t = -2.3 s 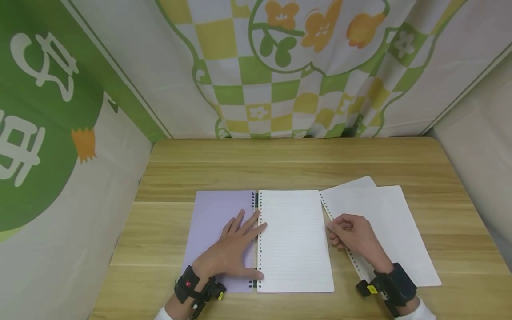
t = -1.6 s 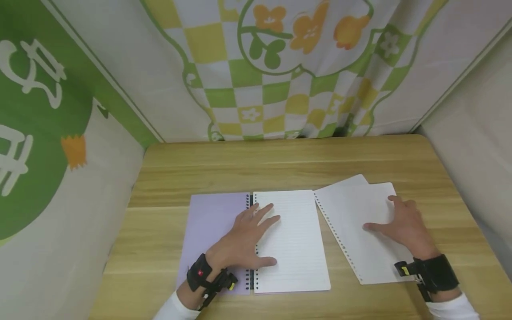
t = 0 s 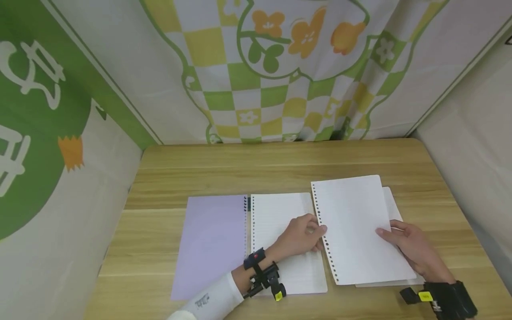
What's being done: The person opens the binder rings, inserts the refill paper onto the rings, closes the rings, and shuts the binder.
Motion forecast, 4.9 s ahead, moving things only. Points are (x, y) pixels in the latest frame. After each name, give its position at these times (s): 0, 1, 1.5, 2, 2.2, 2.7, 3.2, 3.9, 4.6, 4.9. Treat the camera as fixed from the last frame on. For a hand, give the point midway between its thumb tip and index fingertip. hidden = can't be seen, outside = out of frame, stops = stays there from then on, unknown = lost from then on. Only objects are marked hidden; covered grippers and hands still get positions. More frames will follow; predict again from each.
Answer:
white punched refill sheet: (360, 229) (309, 234) (289, 240) (286, 241) stops
left hand: (315, 225) (264, 222) (248, 223) (250, 224) (250, 224) (251, 239) (250, 257) (251, 257) (313, 243) (337, 259)
right hand: (367, 225) (319, 225) (300, 231) (297, 230) (297, 230) (297, 229) (301, 230) (321, 231) (378, 221) (384, 229)

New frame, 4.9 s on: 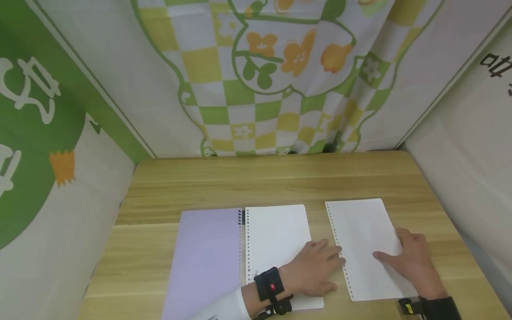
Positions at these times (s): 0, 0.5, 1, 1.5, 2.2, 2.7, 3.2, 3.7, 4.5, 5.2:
white punched refill sheet: (367, 248) (370, 248) (374, 248) (375, 244) (326, 251) (289, 251) (277, 255) stops
left hand: (332, 271) (334, 274) (332, 270) (322, 246) (283, 239) (245, 243) (244, 244) (243, 237) (244, 265) (245, 266)
right hand: (378, 239) (387, 238) (392, 242) (388, 242) (341, 245) (306, 244) (297, 246) (297, 244) (297, 244) (317, 243)

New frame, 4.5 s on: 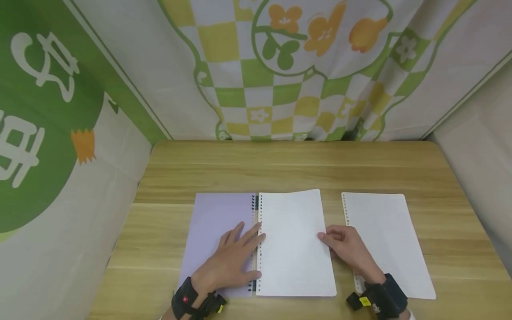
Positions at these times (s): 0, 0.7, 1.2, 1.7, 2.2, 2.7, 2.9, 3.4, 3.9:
white punched refill sheet: (385, 244) (385, 244) (385, 244) (385, 243) (381, 238) (383, 236) (383, 234) (355, 234) (322, 239)
left hand: (256, 251) (257, 252) (295, 234) (346, 263) (342, 260) (340, 248) (334, 232) (308, 224) (279, 227)
right hand: (310, 234) (331, 234) (379, 224) (400, 236) (398, 232) (401, 231) (398, 232) (369, 231) (335, 230)

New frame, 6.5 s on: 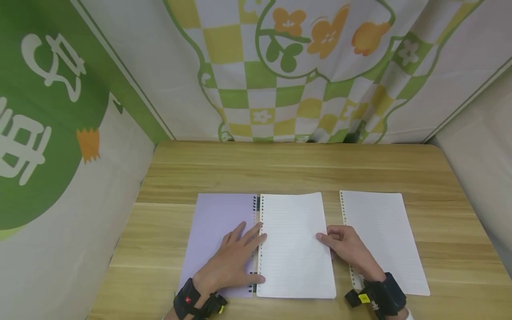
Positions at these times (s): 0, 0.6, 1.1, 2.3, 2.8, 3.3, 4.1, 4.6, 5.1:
white punched refill sheet: (381, 241) (381, 241) (381, 241) (380, 241) (379, 239) (358, 234) (300, 241) (296, 241) (294, 243)
left hand: (259, 253) (258, 262) (277, 249) (342, 261) (334, 248) (310, 226) (257, 230) (258, 223) (261, 218)
right hand: (308, 235) (313, 233) (350, 225) (396, 231) (397, 229) (372, 229) (318, 233) (313, 233) (313, 235)

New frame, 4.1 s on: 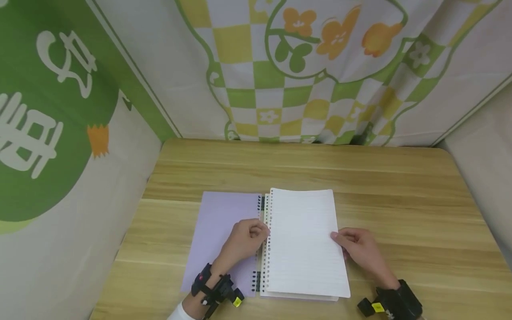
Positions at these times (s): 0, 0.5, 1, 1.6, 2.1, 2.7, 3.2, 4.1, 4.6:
left hand: (262, 230) (262, 222) (265, 217) (264, 227) (262, 256) unknown
right hand: (323, 234) (317, 235) (317, 236) (316, 238) (316, 239) (318, 240) (322, 240) (265, 200) (260, 200)

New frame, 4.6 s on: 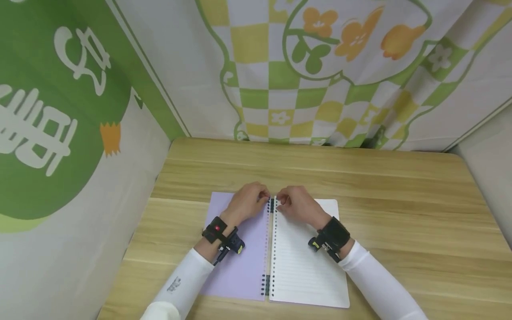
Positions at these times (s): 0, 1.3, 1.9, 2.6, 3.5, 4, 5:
left hand: (262, 198) (265, 197) (264, 211) (258, 243) (258, 275) (262, 275) (259, 294)
right hand: (270, 202) (269, 198) (270, 211) (273, 239) (267, 276) (267, 274) (269, 293)

